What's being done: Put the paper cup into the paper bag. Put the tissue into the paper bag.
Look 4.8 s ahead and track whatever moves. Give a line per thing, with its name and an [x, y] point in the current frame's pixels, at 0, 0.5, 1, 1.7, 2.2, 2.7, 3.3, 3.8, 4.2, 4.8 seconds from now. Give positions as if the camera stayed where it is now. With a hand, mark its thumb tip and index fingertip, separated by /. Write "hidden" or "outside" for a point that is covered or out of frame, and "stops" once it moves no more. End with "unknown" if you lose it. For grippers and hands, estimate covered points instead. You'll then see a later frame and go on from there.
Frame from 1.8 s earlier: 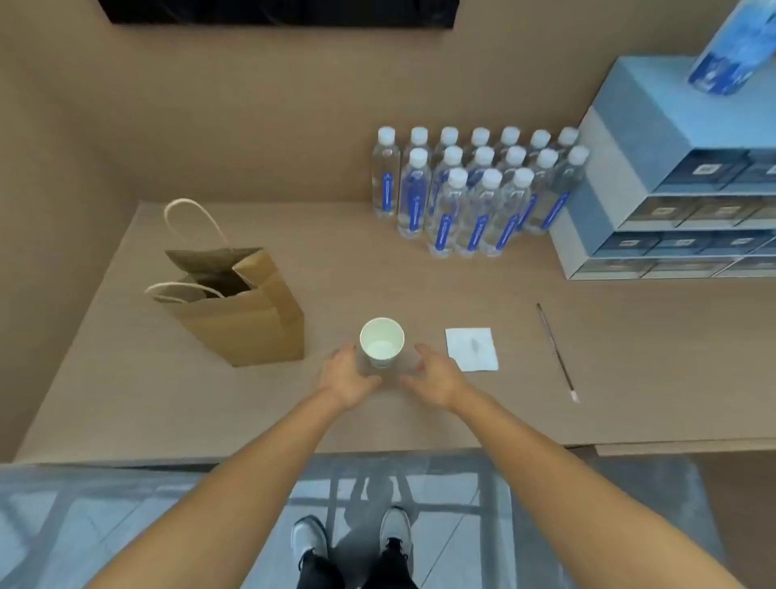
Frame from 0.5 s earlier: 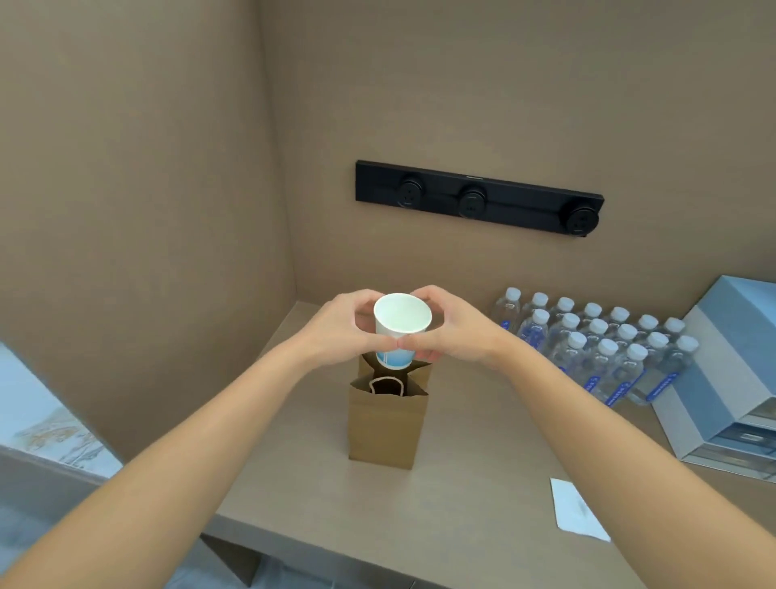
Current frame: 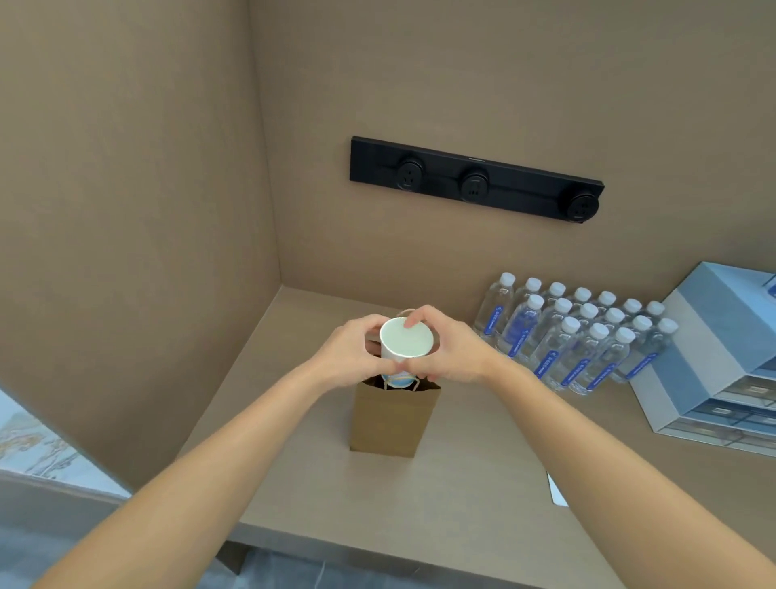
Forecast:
white paper cup: [405, 347] [395, 364] [377, 374] hidden hidden hidden [378, 405] stops
white folded tissue: [557, 493] [557, 493] [557, 493] [557, 493] [557, 493] [557, 493] [557, 493] [557, 493] [566, 475] [552, 490]
brown paper bag with handles: [393, 415] [393, 415] [391, 418] [389, 413] [385, 405] [387, 408] [384, 397] stops
left hand: [402, 372]/[402, 332] [393, 385]/[394, 358] [345, 371]/[353, 350] [352, 371]/[361, 366] [357, 375]/[366, 374] [361, 371]/[367, 371] [348, 346]/[361, 373] [338, 455]/[319, 435] [342, 451]/[316, 442] [338, 452]/[310, 442]
right hand: [403, 366]/[406, 326] [392, 388]/[398, 351] [387, 394]/[400, 368] [380, 391]/[378, 390] unknown

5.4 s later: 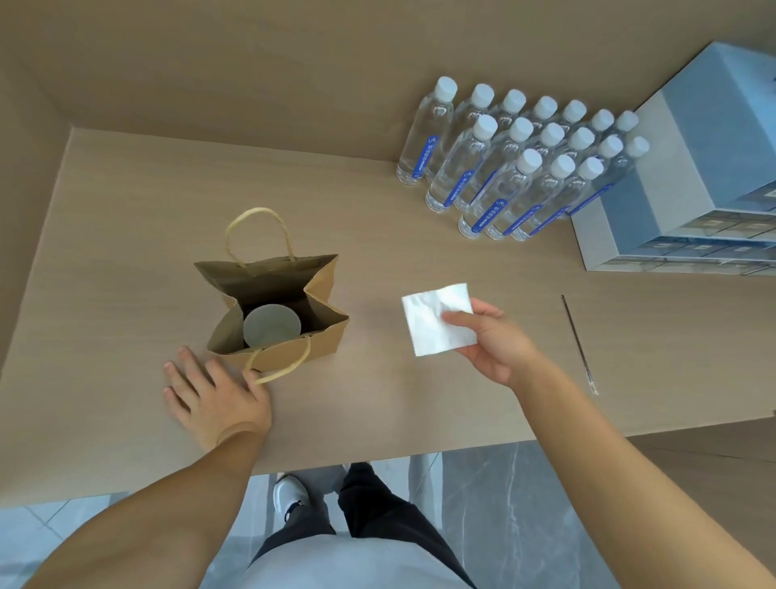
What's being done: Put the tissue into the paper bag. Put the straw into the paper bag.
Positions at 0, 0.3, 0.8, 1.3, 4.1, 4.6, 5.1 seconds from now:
white folded tissue: [438, 319] [340, 288] [203, 288] hidden [289, 297] stops
thin dark wrapped straw: [580, 342] [580, 342] [580, 342] [580, 342] [577, 320] [550, 313] [514, 303]
left hand: [246, 374]/[209, 371] [251, 374]/[214, 361] [244, 370]/[207, 354] [242, 372]/[206, 355] unknown
right hand: [442, 319]/[437, 304] [379, 285]/[362, 267] [295, 272]/[304, 295] [285, 304]/[284, 298] [569, 366]/[591, 348] unknown

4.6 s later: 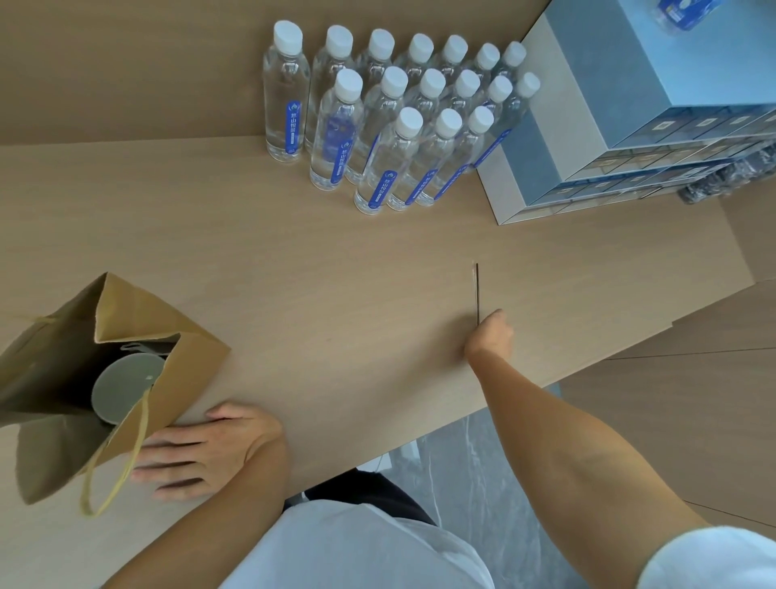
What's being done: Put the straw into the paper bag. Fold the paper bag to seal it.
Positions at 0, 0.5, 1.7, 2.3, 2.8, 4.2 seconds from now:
thin dark wrapped straw: [460, 291] [414, 296] hidden hidden hidden hidden
brown paper bag with handles: [107, 379] [107, 379] [107, 379] [107, 379] [146, 376] [163, 370]

